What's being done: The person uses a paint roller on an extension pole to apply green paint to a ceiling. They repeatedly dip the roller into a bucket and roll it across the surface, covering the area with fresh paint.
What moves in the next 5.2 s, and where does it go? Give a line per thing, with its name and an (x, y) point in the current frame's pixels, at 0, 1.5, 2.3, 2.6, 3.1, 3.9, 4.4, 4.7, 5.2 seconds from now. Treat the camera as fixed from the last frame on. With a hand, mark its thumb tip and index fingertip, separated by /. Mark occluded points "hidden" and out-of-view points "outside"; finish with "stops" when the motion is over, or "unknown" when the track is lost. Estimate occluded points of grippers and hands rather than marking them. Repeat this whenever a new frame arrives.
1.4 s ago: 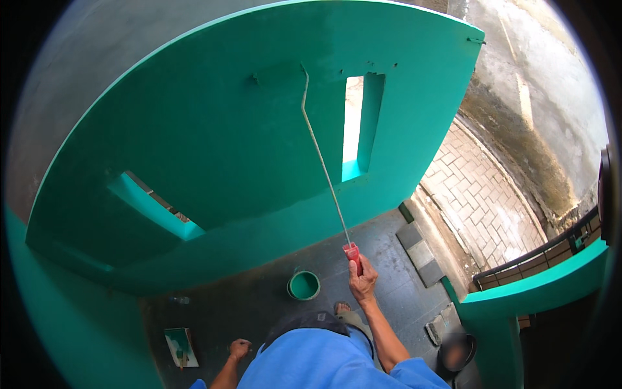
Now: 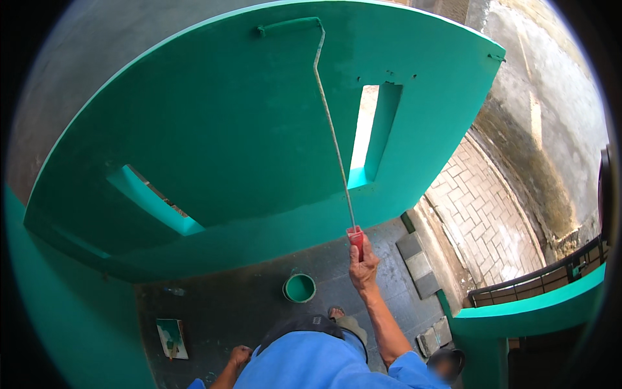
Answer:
long paint roller with red handle: (332, 134) (340, 131) (325, 211) (317, 189) (316, 192) (317, 223) (312, 231) (310, 217) (344, 208)
left hand: (250, 351)/(251, 351) (254, 350)/(254, 350) (250, 355)/(250, 355) (248, 356)/(247, 356) (245, 361)/(243, 360) (238, 358)/(237, 358) (240, 360)/(240, 360) (241, 359)/(241, 359) (247, 358)/(246, 358)
right hand: (355, 246)/(359, 234) (354, 249)/(361, 235) (348, 292)/(352, 284) (338, 277)/(342, 267) (337, 279)/(341, 269) (338, 297)/(343, 289) (338, 304)/(343, 296) (335, 296)/(340, 287) (361, 285)/(364, 278)

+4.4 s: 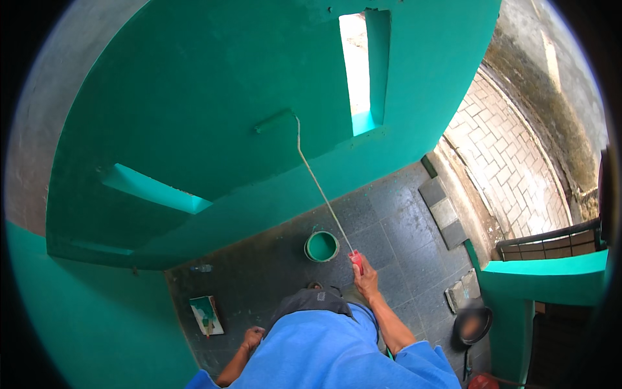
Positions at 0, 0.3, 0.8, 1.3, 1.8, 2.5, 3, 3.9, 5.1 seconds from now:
long paint roller with red handle: (319, 187) (312, 172) (349, 158) (340, 137) (333, 130) (347, 100) (343, 152) (332, 185) (309, 179)
left hand: (263, 331)/(264, 331) (265, 330)/(265, 330) (270, 329)/(270, 328) (277, 327)/(277, 326) (282, 325)/(281, 325) (284, 323)/(285, 322) (278, 320)/(279, 320) (345, 204)/(347, 203) (324, 204)/(326, 206)
right hand: (354, 266)/(359, 256) (349, 258)/(354, 247) (376, 244)/(379, 235) (374, 229)/(378, 218) (363, 231)/(367, 218) (377, 210)/(380, 196) (371, 240)/(375, 229) (365, 261)/(370, 253) (349, 261)/(354, 253)

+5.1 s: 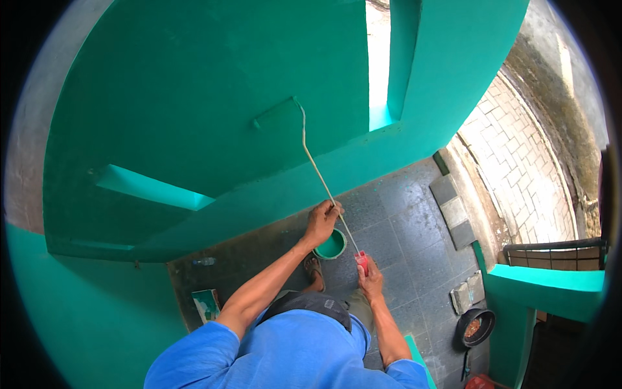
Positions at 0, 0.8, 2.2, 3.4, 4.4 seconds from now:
long paint roller with red handle: (321, 178) (296, 132) (288, 95) (350, 223) (373, 182)
left hand: (337, 207)/(339, 209) (309, 167)/(313, 164) (281, 216)/(287, 215) (344, 196)/(349, 198) (350, 141)/(358, 140)
right hand: (360, 266)/(366, 257) (338, 249)/(347, 235) (323, 236)/(334, 218) (387, 326)/(394, 310) (479, 366)/(498, 334)

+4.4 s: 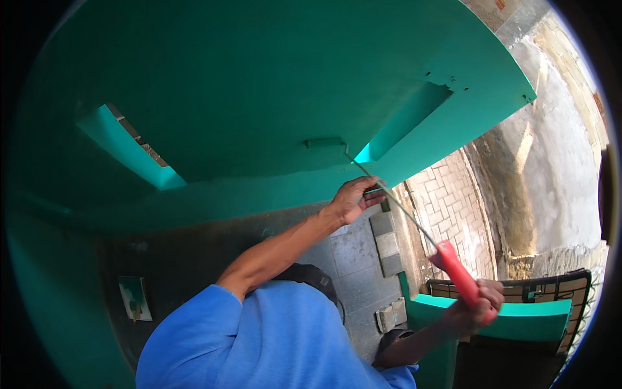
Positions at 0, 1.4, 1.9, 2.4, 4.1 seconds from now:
long paint roller with red handle: (408, 215) (353, 214) (603, 212) (317, 269) (345, 245)
left hand: (374, 178)/(379, 179) (323, 156)/(335, 165) unknown

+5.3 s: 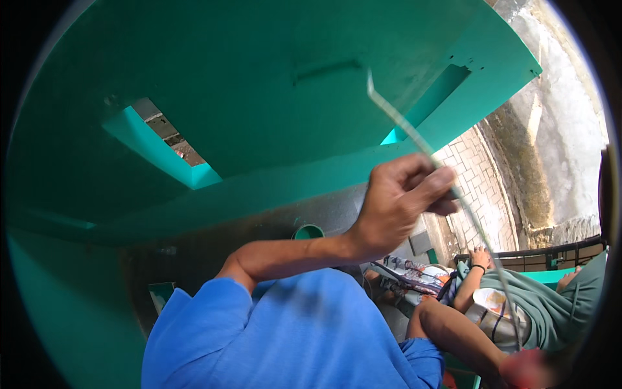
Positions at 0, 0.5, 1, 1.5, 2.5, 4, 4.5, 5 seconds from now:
long paint roller with red handle: (457, 194) (357, 203) (363, 213) (335, 230) (314, 202) (439, 110) (431, 100) (435, 109)
left hand: (447, 171)/(452, 181) (325, 169)/(330, 175) (328, 166)/(337, 171) (313, 163)/(334, 166) (282, 246)/(281, 237) (304, 344)/(303, 344) (304, 333)/(304, 332) (320, 336)/(320, 335)

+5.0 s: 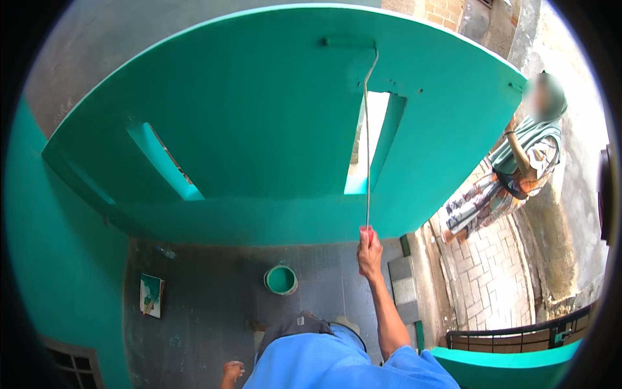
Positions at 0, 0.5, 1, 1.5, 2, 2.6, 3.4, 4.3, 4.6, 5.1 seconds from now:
long paint roller with red handle: (368, 146) (366, 127) (363, 128) (349, 162) (345, 188) (331, 220) (325, 227) (328, 255) (294, 242) (246, 229)
left hand: (241, 365)/(243, 364) (239, 359)/(242, 359) (239, 364)/(240, 364) (236, 363)/(237, 362) (237, 364)/(238, 364) (232, 369)/(233, 368) (233, 367)/(234, 366) (229, 371)/(230, 370) (229, 373)/(230, 372) (207, 376)/(209, 375)
right hand: (365, 232)/(363, 234) (363, 219)/(361, 219) (360, 224)/(357, 226) (346, 249)/(347, 250) (345, 270)/(344, 269) (340, 293)/(341, 292) (330, 293)/(332, 294) (337, 312)/(342, 313) (318, 306)/(323, 305) (269, 299)/(275, 298)

